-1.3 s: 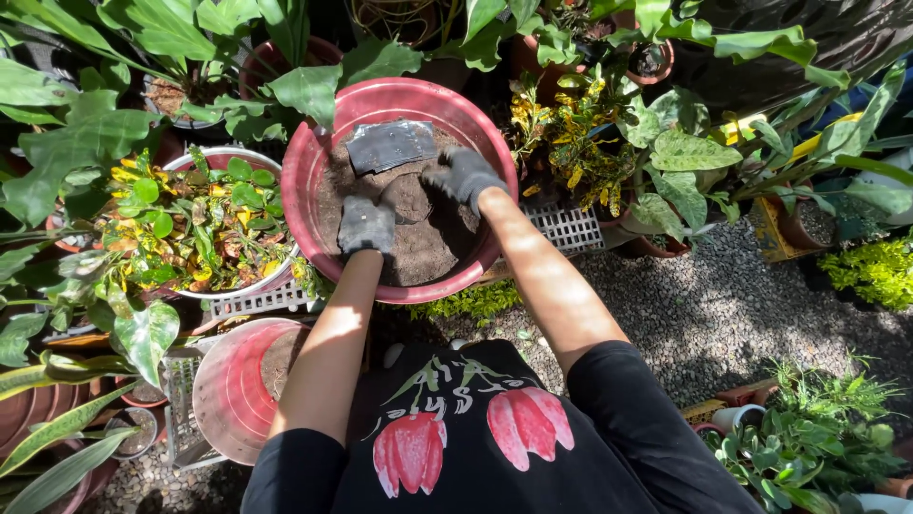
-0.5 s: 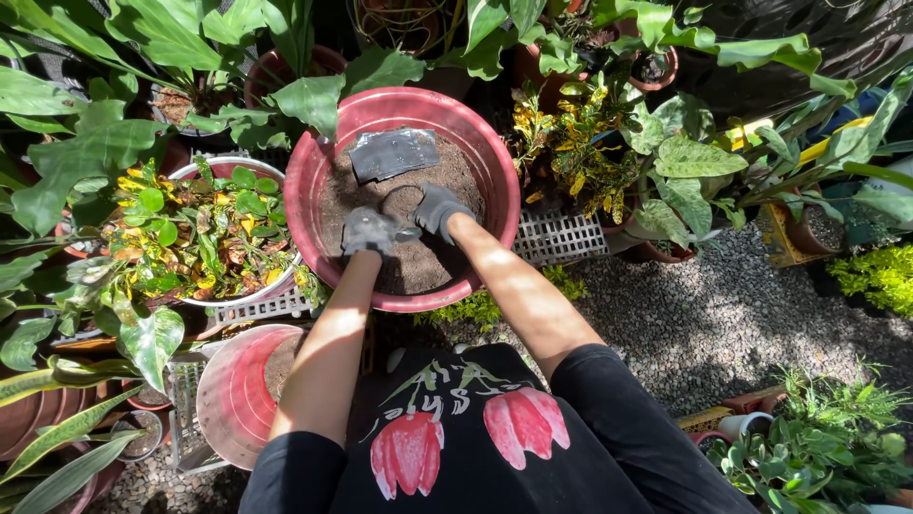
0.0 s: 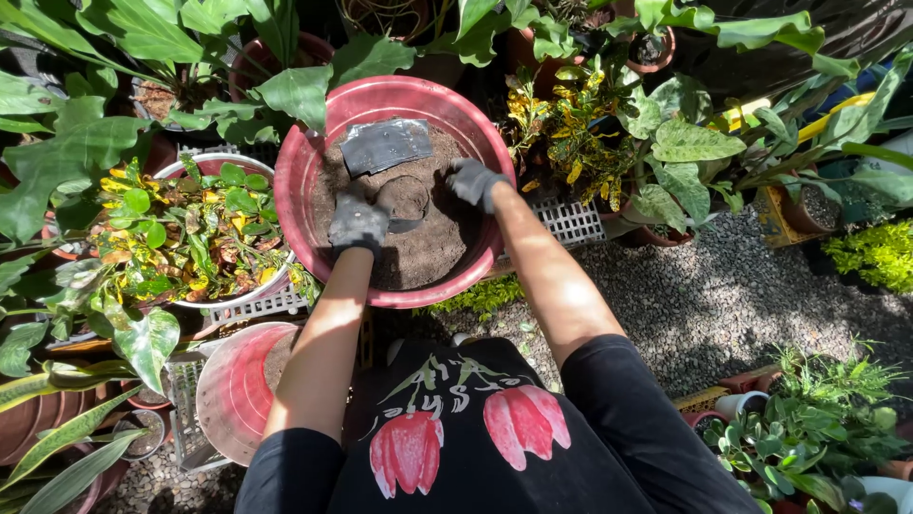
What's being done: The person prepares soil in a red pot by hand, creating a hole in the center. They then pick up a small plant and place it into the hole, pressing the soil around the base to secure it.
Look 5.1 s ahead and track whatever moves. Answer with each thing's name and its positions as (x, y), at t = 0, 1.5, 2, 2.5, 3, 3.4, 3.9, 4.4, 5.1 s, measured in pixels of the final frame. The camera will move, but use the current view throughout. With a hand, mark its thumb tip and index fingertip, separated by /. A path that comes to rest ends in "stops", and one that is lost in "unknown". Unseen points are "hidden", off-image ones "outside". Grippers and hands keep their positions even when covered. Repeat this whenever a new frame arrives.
left hand: (389, 197)/(363, 208) (380, 209)/(370, 188) (352, 181)/(343, 175) (367, 170)/(354, 159) (362, 178)/(346, 158) (372, 179)/(375, 169) (283, 415)/(244, 381) (385, 219)/(386, 203) (343, 270)/(343, 261)
right hand: (454, 189)/(446, 181) (429, 166)/(414, 141) (451, 158)/(453, 161) (409, 170)/(411, 170) (429, 200)/(425, 192) (416, 198)/(409, 185) (379, 162)/(385, 163) (423, 204)/(423, 190) (412, 239)/(410, 239)

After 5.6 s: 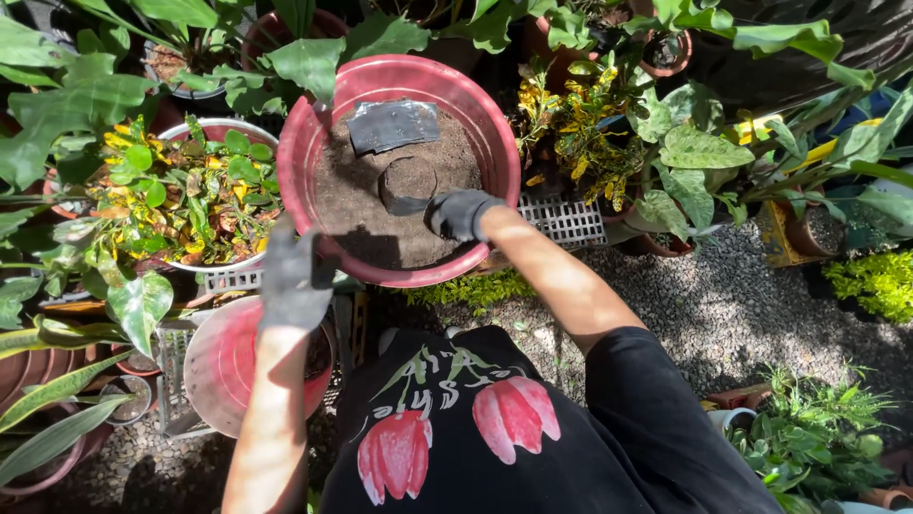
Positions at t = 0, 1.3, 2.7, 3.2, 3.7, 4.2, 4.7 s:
small black nursery bag with soil: (408, 186) (417, 204) (434, 209) stops
plant cutting with green and yellow leaves: hidden hidden (160, 178) (179, 119) (243, 76) (344, 56) (348, 79)
left hand: (329, 265)/(319, 234) (407, 199)/(400, 206) (206, 216)/(201, 211) (223, 179)/(219, 183) (292, 140)/(293, 131) (371, 125)/(376, 124) (389, 131)/(385, 126)
right hand: (450, 232)/(428, 231) (438, 184)/(436, 181) (313, 218)/(291, 200) (314, 217)/(294, 205) (358, 197)/(349, 190) (430, 200)/(426, 192) (451, 202)/(446, 203)

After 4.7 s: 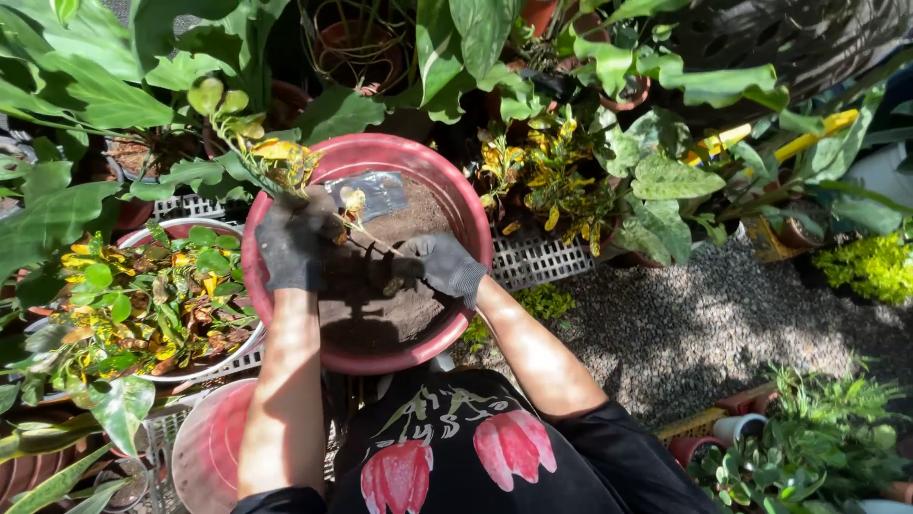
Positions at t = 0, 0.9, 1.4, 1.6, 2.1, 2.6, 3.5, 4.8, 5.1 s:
plant cutting with green and yellow leaves: (278, 157) (245, 139) (327, 165) (368, 165) (415, 174) (402, 177) (397, 180) (396, 201) (397, 214)
left hand: (324, 203)/(320, 198) (287, 181)/(297, 186) (331, 207)/(343, 207) (362, 212)/(346, 200) (355, 243)/(339, 254) (398, 278)/(389, 235) (402, 270)/(388, 235) (383, 254)/(378, 240) (379, 256)/(376, 248)
right hand: (400, 259)/(395, 260) (455, 135)/(456, 128) (390, 240)/(384, 224) (388, 246)/(380, 230) (404, 234)/(404, 235) (402, 244)/(406, 241) (396, 243)/(400, 243) (405, 279)/(396, 246) (415, 271)/(422, 261)

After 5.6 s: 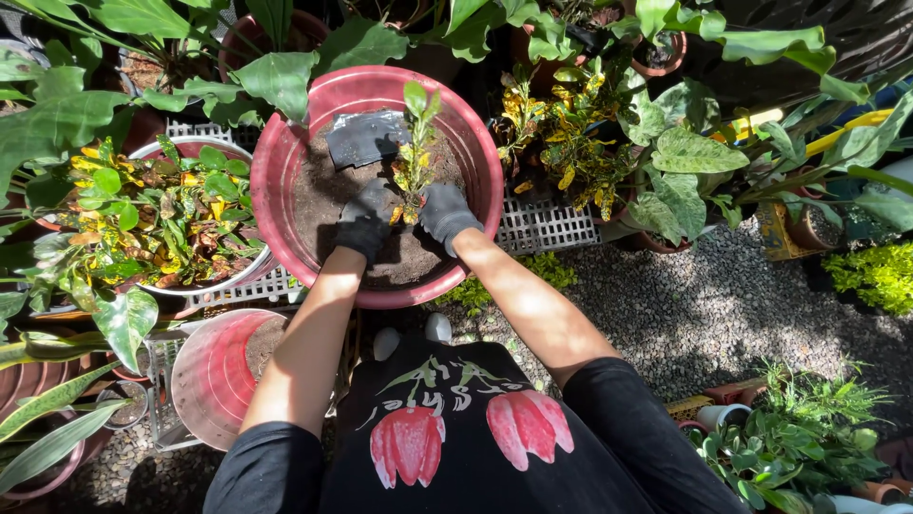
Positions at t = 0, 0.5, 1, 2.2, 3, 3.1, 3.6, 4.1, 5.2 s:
small black nursery bag with soil: (405, 213) (395, 211) (387, 204) (406, 202) (410, 194) (409, 196) (408, 196) (408, 199) (392, 214)
plant cutting with green and yellow leaves: (414, 157) (395, 146) (391, 138) (404, 141) (409, 142) (409, 141) (402, 119) (387, 135) (387, 135)
left hand: (390, 210)/(397, 192) (391, 192)/(379, 177) (380, 193)/(364, 201) (387, 207)/(388, 180) (387, 202)/(386, 169) (388, 207)/(385, 176) (397, 188)/(391, 170) (399, 186)/(393, 182) (381, 193)/(369, 182)
right hand: (424, 205)/(422, 203) (416, 197)/(413, 193) (405, 187)/(395, 169) (411, 184)/(415, 164) (441, 173)/(439, 166) (440, 213)/(422, 170) (442, 242)/(426, 236) (425, 176)/(429, 156) (432, 215)/(426, 216)

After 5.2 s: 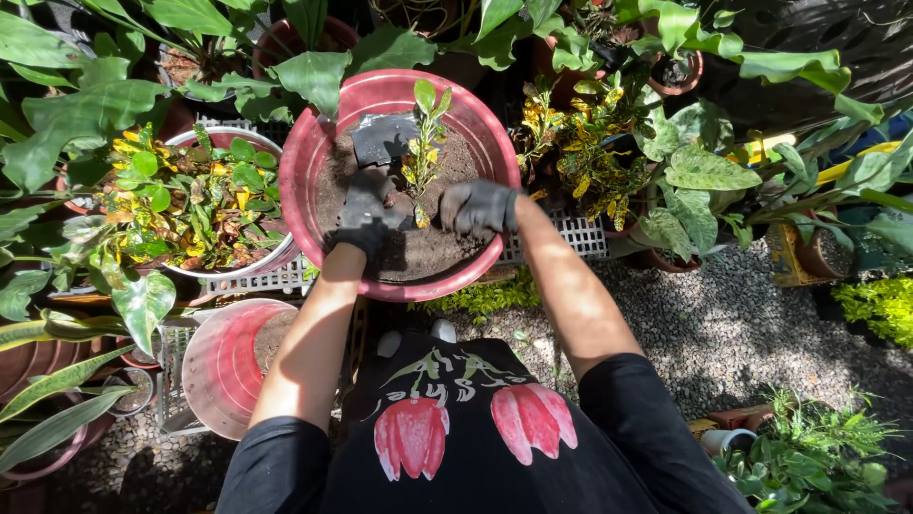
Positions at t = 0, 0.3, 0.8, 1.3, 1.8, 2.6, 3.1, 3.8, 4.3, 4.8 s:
plant cutting with green and yellow leaves: (422, 154) (422, 154) (422, 154) (424, 132) (428, 136) (477, 110) (454, 120) (436, 141) (425, 139) (429, 135)
left hand: (399, 197)/(388, 185) (412, 206)/(381, 172) (386, 184)/(372, 173) (391, 192)/(396, 179) (388, 204)/(393, 189) (411, 208)/(410, 171) (395, 203)/(395, 179) (401, 185)/(400, 174) (396, 184)/(387, 186) (398, 196)/(386, 186)
right hand: (450, 219)/(444, 220) (418, 137)/(408, 123) (433, 173)/(430, 177) (424, 189)/(418, 188) (424, 191)/(425, 197) (424, 205)/(419, 186) (418, 206)/(418, 193) (422, 194)/(424, 194) (420, 185)/(425, 182) (425, 191)/(431, 174)

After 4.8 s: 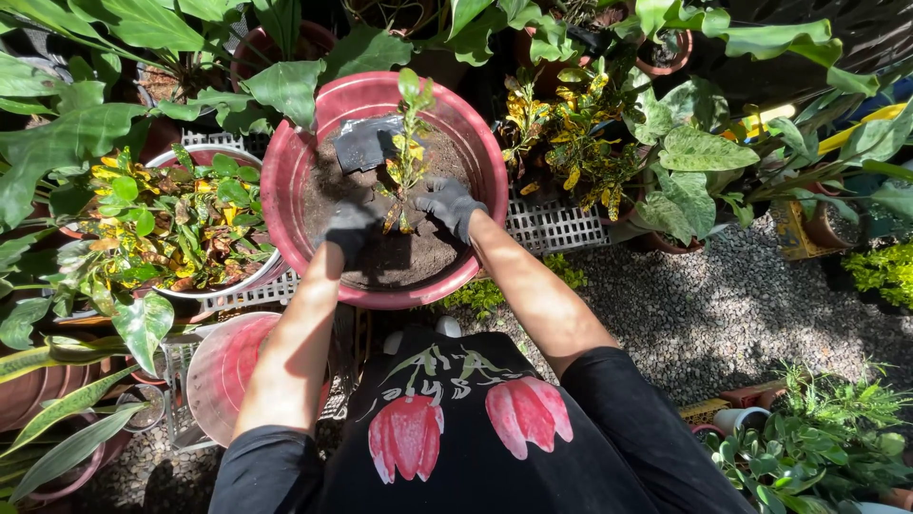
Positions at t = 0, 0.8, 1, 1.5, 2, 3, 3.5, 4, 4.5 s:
left hand: (389, 205)/(376, 195) (392, 213)/(375, 194) (387, 217)/(376, 202) (375, 219)/(360, 222) (396, 192)/(383, 190) (392, 220)/(389, 230) (381, 216)/(377, 211) (396, 221)/(407, 237) (386, 216)/(386, 219)
right hand: (414, 199)/(420, 181) (407, 213)/(409, 191) (407, 216)/(416, 187) (423, 198)/(421, 188) (417, 190)/(413, 196) (422, 210)/(419, 217) (428, 203)/(426, 192) (423, 211)/(422, 211) (430, 211)/(424, 195)

